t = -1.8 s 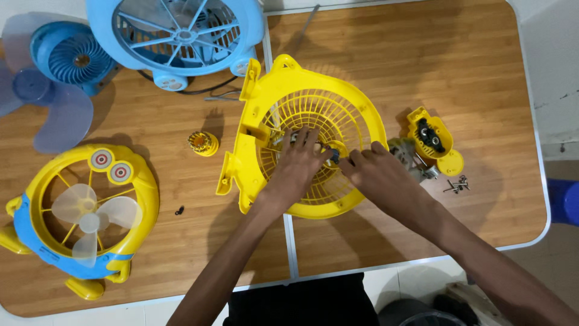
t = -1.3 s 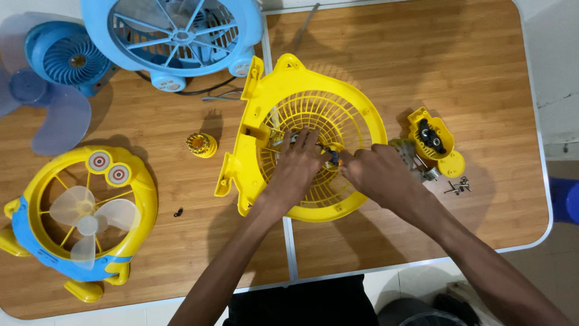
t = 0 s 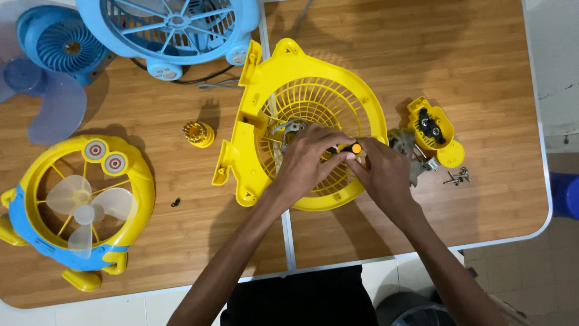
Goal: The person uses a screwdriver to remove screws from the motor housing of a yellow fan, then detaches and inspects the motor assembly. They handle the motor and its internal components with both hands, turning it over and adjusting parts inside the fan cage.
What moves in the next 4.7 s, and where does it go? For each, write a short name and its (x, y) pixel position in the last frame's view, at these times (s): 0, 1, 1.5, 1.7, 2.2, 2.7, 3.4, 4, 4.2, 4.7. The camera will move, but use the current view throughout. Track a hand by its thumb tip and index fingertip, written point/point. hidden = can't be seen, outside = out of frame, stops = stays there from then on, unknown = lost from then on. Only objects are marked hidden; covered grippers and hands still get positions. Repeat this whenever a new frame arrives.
yellow fan cage housing: (304, 131) (301, 131) (300, 139) stops
black and orange screwdriver: (351, 149) (348, 151) (348, 156) (346, 155) (348, 155) (348, 151) (347, 150) (340, 153) (343, 153) (349, 155)
left hand: (350, 158)/(349, 141) (303, 159)/(324, 126) (303, 171)/(322, 142) (309, 164)/(324, 133) (313, 170)/(315, 138) (312, 165)/(314, 140) (312, 171)/(315, 138) (308, 166)/(314, 138) (311, 170)/(316, 141) (314, 172)/(317, 136)
right hand: (346, 160)/(355, 145) (334, 156)/(348, 147) (341, 162)/(349, 140) (342, 162)/(347, 149) (340, 165)/(353, 154) (337, 157)/(345, 132) (337, 158)/(349, 145) (334, 164)/(338, 142) (340, 164)/(345, 148) (338, 158)/(357, 153)

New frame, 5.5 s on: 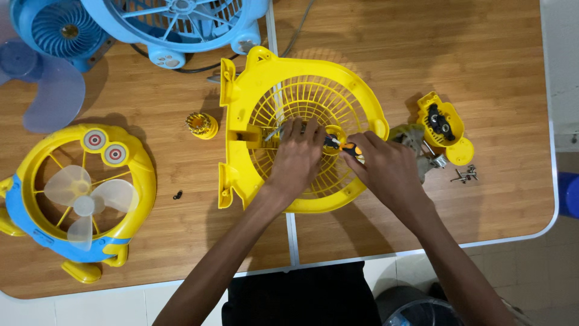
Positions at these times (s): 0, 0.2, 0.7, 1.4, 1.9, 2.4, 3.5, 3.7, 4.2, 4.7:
black and orange screwdriver: (353, 149) (350, 149) (349, 147) (350, 152) (348, 151) (349, 149) (349, 138) (329, 137) (311, 144) (315, 144)
left hand: (310, 157)/(318, 129) (313, 159)/(319, 133) (312, 156)/(318, 131) (316, 162)/(320, 130) (315, 167)/(319, 135) (319, 166)/(320, 134) (281, 154)/(291, 120) (286, 159)/(289, 126) (279, 157)/(285, 127) (282, 156)/(287, 132)
right hand: (342, 157)/(351, 143) (338, 152)/(352, 144) (332, 151)/(350, 137) (347, 161)/(351, 147) (345, 158)/(351, 142) (344, 156)/(355, 148) (338, 148)/(347, 137) (323, 149)/(321, 133) (316, 156)/(309, 128) (315, 155)/(308, 127)

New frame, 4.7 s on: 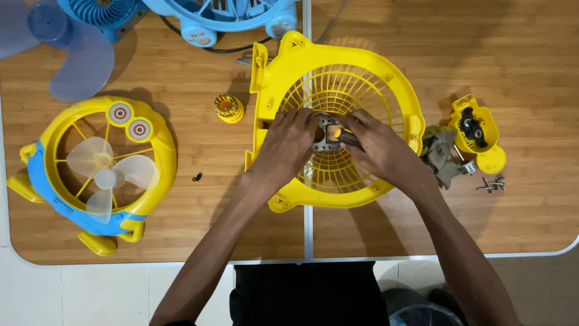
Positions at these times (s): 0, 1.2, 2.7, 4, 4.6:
black and orange screwdriver: (345, 137) (387, 118) (363, 111) (416, 122) (455, 127)
metal motor stator with coil: (326, 133) (348, 107) (335, 109) stops
left hand: (307, 146)/(316, 122) (294, 135)/(310, 122) (334, 132)/(335, 113) (331, 125)/(321, 105) (325, 132)/(320, 112)
right hand: (344, 149)/(338, 118) (364, 117)/(368, 95) (344, 116)/(358, 110) (396, 111)/(400, 115) (449, 139)/(462, 133)

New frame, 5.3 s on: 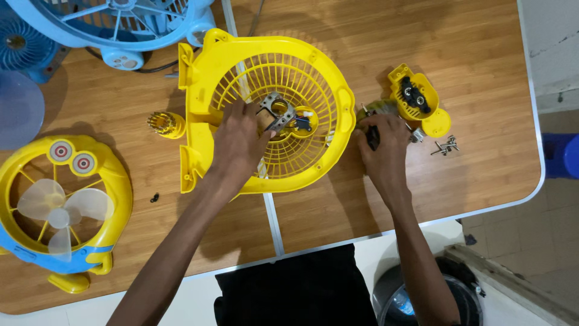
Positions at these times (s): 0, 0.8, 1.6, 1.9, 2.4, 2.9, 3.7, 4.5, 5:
metal motor stator with coil: (275, 112) (275, 111) (275, 110) (277, 108) (272, 103) (273, 107) (277, 111) (274, 126) (263, 122)
metal rotor with shaft: (417, 136) hidden (416, 123) (402, 122) (370, 137) (373, 140) (373, 140) hidden hidden
black bearing bracket: (420, 101) (420, 101) (420, 101) (420, 101) (420, 101) (420, 102) (419, 103) (314, 123) (296, 118)
left hand: (272, 135)/(257, 111) (269, 131)/(258, 118) (270, 130)/(261, 101) (291, 137)/(285, 112) (303, 132)/(305, 112) (299, 128)/(298, 114) (328, 116)/(331, 105) (307, 135)/(300, 111) (281, 124)/(276, 112)
right hand: (357, 134)/(363, 124) (406, 126)/(407, 119) (422, 123)/(428, 123) (410, 120)/(415, 115) (375, 135)/(380, 120) (421, 112)/(433, 99) (415, 114)/(430, 107) (328, 126)/(337, 118) (303, 123)/(310, 111)

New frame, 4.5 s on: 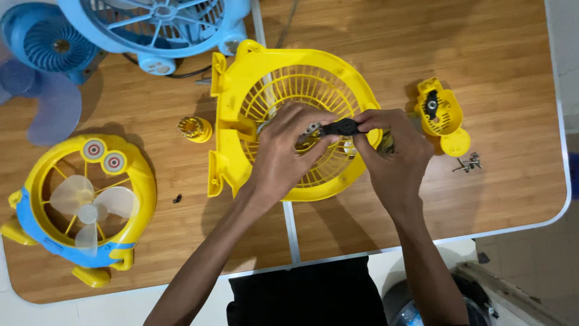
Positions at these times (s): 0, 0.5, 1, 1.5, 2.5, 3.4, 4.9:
metal motor stator with coil: (304, 129) (291, 125) (299, 121) stops
black bearing bracket: (343, 128) (320, 122) (323, 123) (324, 125) (313, 131) (311, 118) (301, 117)
left hand: (336, 139)/(332, 116) (308, 128)/(304, 116) (300, 144)/(287, 123) (289, 138)/(284, 122) (284, 136)/(278, 113) (289, 138)/(283, 112) (277, 139)/(282, 107)
right hand: (356, 132)/(366, 124) (331, 128)/(339, 116) (326, 132)/(330, 118) (330, 129)/(338, 123) (325, 124)/(325, 125) (316, 124)/(317, 107) (299, 144)/(312, 113)

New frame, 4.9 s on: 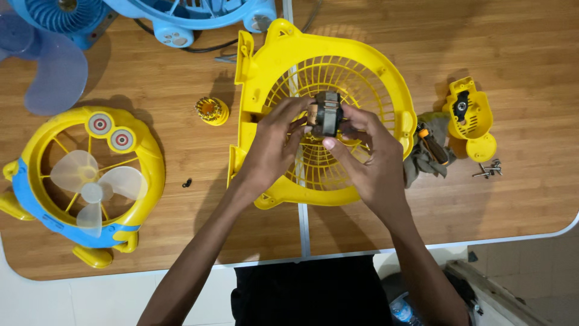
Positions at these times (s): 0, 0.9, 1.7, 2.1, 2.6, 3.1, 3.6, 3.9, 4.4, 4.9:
metal motor stator with coil: (326, 114) (337, 116) (351, 106) (349, 105) (350, 106) (350, 106) (349, 106) (350, 105) (345, 106) (335, 104)
black bearing bracket: (339, 115) (345, 115) (361, 109) (360, 108) (359, 108) (359, 107) (360, 107) (361, 107) (355, 108) (343, 104)
left hand: (300, 132)/(311, 98) (318, 140)/(322, 89) (322, 119)/(327, 110) (319, 122)/(321, 115) (320, 123)/(321, 118) (317, 125)/(324, 117) (316, 124)/(321, 115) (318, 129)/(326, 120) (322, 134)/(320, 78) (336, 134)/(327, 83)
right hand: (328, 141)/(344, 108) (349, 111)/(363, 94) (367, 100)/(371, 87) (366, 98)/(370, 87) (367, 99)/(370, 87) (369, 98)/(372, 78) (367, 96)/(367, 79) (369, 97)/(367, 82) (362, 98)/(366, 78) (350, 94)/(357, 80)

